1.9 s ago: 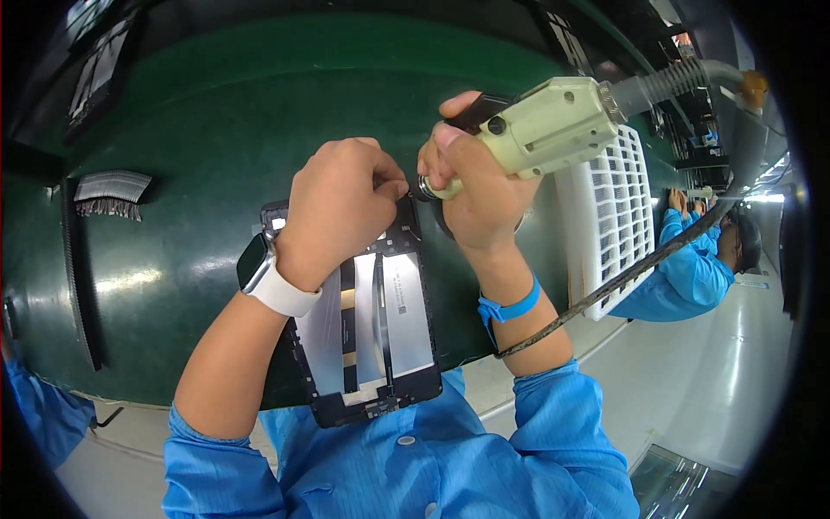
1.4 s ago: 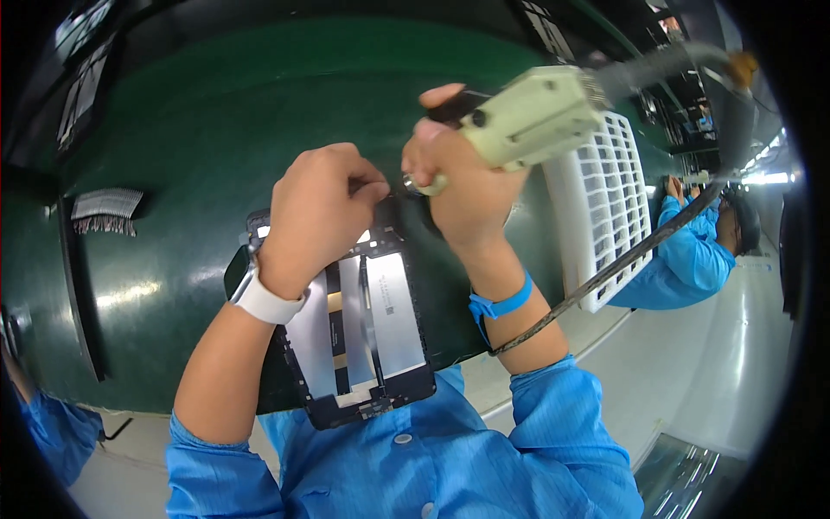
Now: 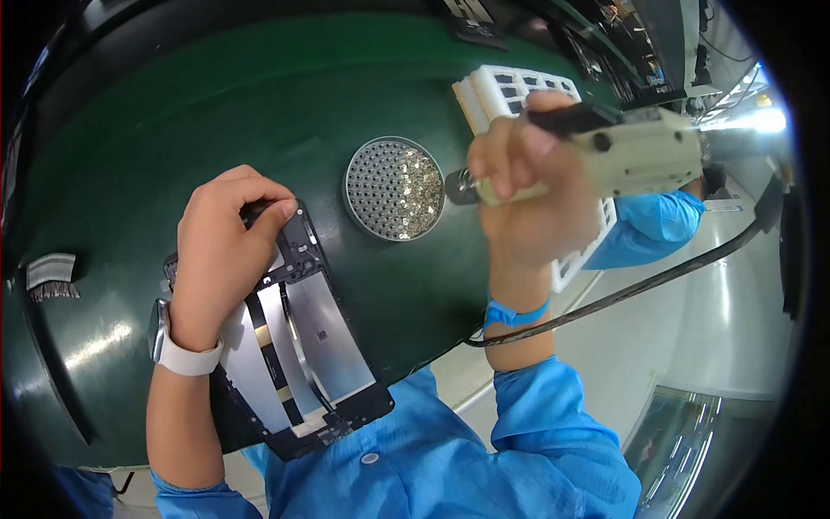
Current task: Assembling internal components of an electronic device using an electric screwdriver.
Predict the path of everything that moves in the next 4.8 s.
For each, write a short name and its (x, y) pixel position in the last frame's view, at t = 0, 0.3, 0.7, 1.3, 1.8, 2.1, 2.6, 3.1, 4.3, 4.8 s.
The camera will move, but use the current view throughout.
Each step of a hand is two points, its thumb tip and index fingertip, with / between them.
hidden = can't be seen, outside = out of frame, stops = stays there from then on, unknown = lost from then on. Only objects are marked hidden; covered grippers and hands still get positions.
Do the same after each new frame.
pale green electric screwdriver: (616, 156) (564, 109) (397, 140) (385, 165) (395, 179) (413, 140) (494, 107) stops
open black tablet assembly: (288, 337) (259, 353) (214, 371) (210, 373) (248, 443) (255, 358) (92, 89) (32, 119) stops
round metal screw tray: (394, 189) (394, 189) (394, 189) (394, 189) (394, 189) (394, 189) (394, 189) (405, 191) (388, 209) (374, 195)
left hand: (281, 206)/(281, 201) (278, 206)/(276, 201) (285, 205)/(287, 201) (286, 204)/(289, 198) (302, 287)/(292, 272) (356, 412)/(348, 378) (151, 127)/(149, 104) (248, 154)/(244, 128) (249, 172)/(245, 147) (239, 166)/(234, 142)
right hand: (531, 135)/(517, 91) (434, 102)/(426, 55) (279, 188)/(280, 139) (279, 208)/(276, 174) (293, 202)/(300, 160) (331, 190)/(351, 93) (375, 249)/(442, 144) (386, 236)/(444, 156) (379, 251)/(425, 177) (372, 241)/(421, 171)

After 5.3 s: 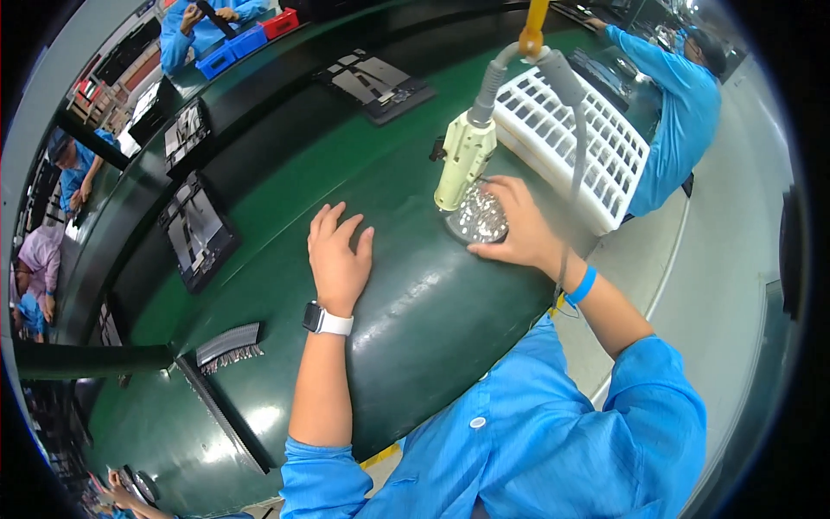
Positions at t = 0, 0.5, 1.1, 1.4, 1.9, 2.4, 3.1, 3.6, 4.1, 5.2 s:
round metal screw tray: (476, 213) (482, 192) (507, 169) (515, 169) (522, 168) (524, 157) (542, 155) (519, 154) (502, 152) (514, 151)
left hand: (366, 232)/(357, 218) (354, 222)/(348, 215) (359, 218)/(354, 211) (363, 217)/(358, 209) (372, 214)/(367, 207) stops
right hand: (476, 250)/(485, 190) (477, 254)/(482, 191) (488, 250)/(487, 190) (490, 247)/(487, 190) (491, 245)/(484, 188) (494, 238)/(490, 175) (503, 239)/(506, 175) (504, 237)/(506, 168) (502, 237)/(503, 174) (504, 241)/(506, 176)

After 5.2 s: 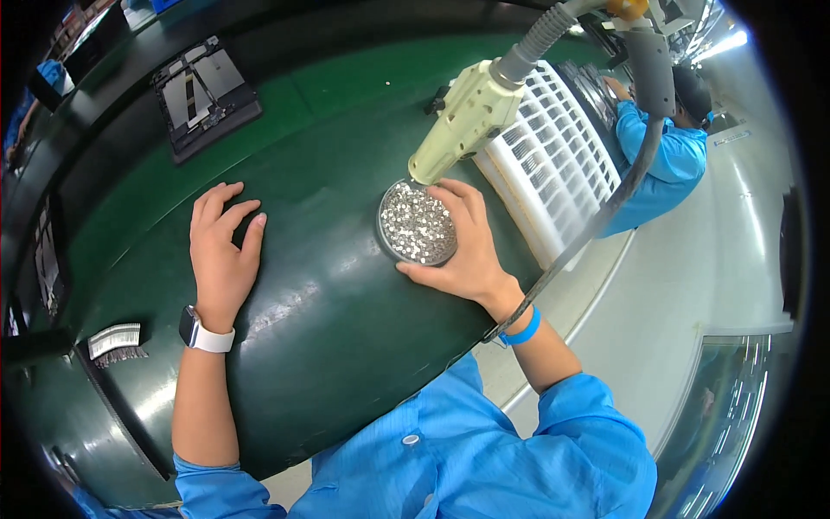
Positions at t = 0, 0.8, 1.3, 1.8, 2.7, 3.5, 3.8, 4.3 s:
round metal screw tray: (418, 222) (431, 235) (448, 218) (442, 214) (448, 253) (440, 250) (438, 234) (460, 241)
left hand: (256, 218)/(252, 205) (263, 217)/(260, 202) (270, 211)/(265, 198) (269, 212)/(265, 199) (278, 209)/(273, 196) (277, 209)/(273, 195) (271, 213)/(267, 198) unknown
right hand: (409, 271)/(429, 193) (425, 278)/(441, 197) (436, 271)/(456, 187) (438, 266)/(457, 181) (447, 289)/(466, 204) (441, 290)/(459, 202) (431, 292)/(454, 202) (456, 292)/(471, 208)

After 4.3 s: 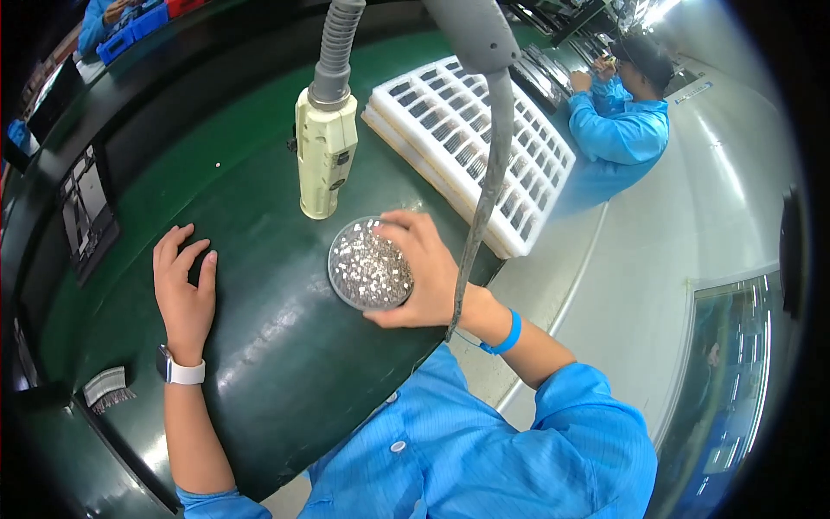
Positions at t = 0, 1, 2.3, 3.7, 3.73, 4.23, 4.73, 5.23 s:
pale green electric screwdriver: (324, 149) (324, 149) (324, 149) (324, 149) (324, 149) (304, 164) (358, 163) (387, 180)
round metal screw tray: (371, 263) (378, 251) (357, 268) (326, 246) (325, 242) (301, 242) stops
open black tablet assembly: (88, 214) (79, 220) (225, 291) (205, 305) (204, 304) (212, 299) (205, 295) (212, 298)
right hand: (377, 312)/(374, 230) (376, 289)/(388, 213) (364, 317)/(373, 228) (349, 286)/(325, 217) (351, 281)/(328, 211) (310, 266)/(282, 160) (309, 195)/(309, 176) (330, 208)/(338, 190)

